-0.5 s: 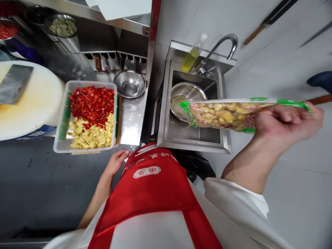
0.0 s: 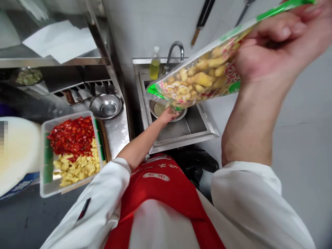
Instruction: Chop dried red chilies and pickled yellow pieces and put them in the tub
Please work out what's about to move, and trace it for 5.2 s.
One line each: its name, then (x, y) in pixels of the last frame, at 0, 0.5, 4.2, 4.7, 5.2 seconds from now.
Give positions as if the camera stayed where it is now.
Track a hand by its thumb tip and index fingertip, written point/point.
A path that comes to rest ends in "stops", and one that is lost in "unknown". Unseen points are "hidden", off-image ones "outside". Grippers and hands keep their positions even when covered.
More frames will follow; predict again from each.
green and white bag of pickled ginger: (218, 69) (227, 73) hidden (93, 183) outside
left hand: (180, 114)/(178, 109) (173, 105)/(176, 105) unknown
right hand: (309, 3)/(316, 12) (302, 28)/(310, 36) unknown

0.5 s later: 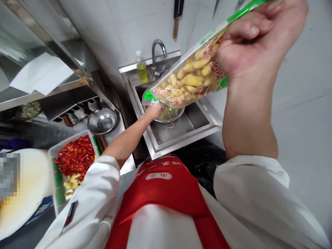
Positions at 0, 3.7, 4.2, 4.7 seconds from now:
green and white bag of pickled ginger: (200, 68) hidden (91, 205) outside

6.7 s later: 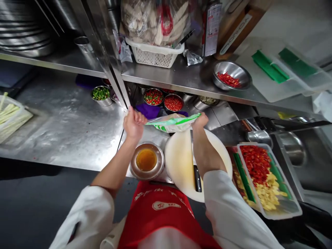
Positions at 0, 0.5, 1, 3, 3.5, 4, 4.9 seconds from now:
green and white bag of pickled ginger: (174, 123) (180, 124) (178, 123) hidden hidden hidden (176, 131)
black-handled cleaver: (195, 159) (195, 159) (195, 159) (198, 151) (221, 160) (233, 166) (231, 165)
left hand: (128, 106)/(137, 123) (137, 136)/(133, 131) (182, 134)/(180, 130) unknown

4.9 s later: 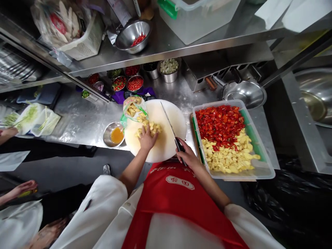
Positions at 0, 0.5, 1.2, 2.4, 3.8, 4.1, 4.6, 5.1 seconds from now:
black-handled cleaver: (172, 129) (176, 126) (180, 136) (155, 141) (145, 138) (154, 143) (151, 141) (151, 142)
handful of pickled yellow ginger pieces: (149, 126) (151, 124) (157, 118) (148, 118) stops
left hand: (157, 132)/(148, 125) (154, 131)/(148, 121) (149, 123)/(155, 116) (152, 143)/(153, 141) stops
right hand: (178, 153)/(175, 138) (180, 150)/(179, 137) (184, 160)/(184, 151) (172, 154)/(173, 154) (163, 150)/(165, 151) (171, 155)/(173, 156) (171, 154)/(173, 155) (167, 152)/(170, 153)

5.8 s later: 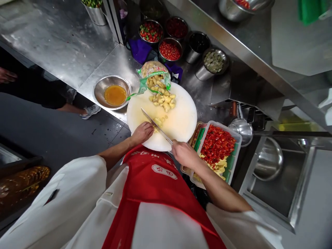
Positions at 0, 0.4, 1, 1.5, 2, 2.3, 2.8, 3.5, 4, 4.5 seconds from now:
black-handled cleaver: (157, 127) (159, 130) (157, 129) (159, 133) (155, 130) (152, 127) (157, 133) (155, 134) (151, 131) (149, 133)
left hand: (154, 130)/(155, 130) (153, 131)/(154, 130) (152, 131)/(153, 131) (152, 132)/(152, 132) (151, 132)/(152, 132) (151, 132)/(152, 132) (150, 132)/(151, 132) (148, 136)/(151, 134) stops
right hand: (172, 146)/(171, 147) (171, 148)/(171, 149) (174, 150)/(173, 150) (173, 151)/(173, 152) (172, 150)/(171, 150) (170, 149)/(169, 148) (170, 150)/(169, 150) (169, 151)/(168, 150) stops

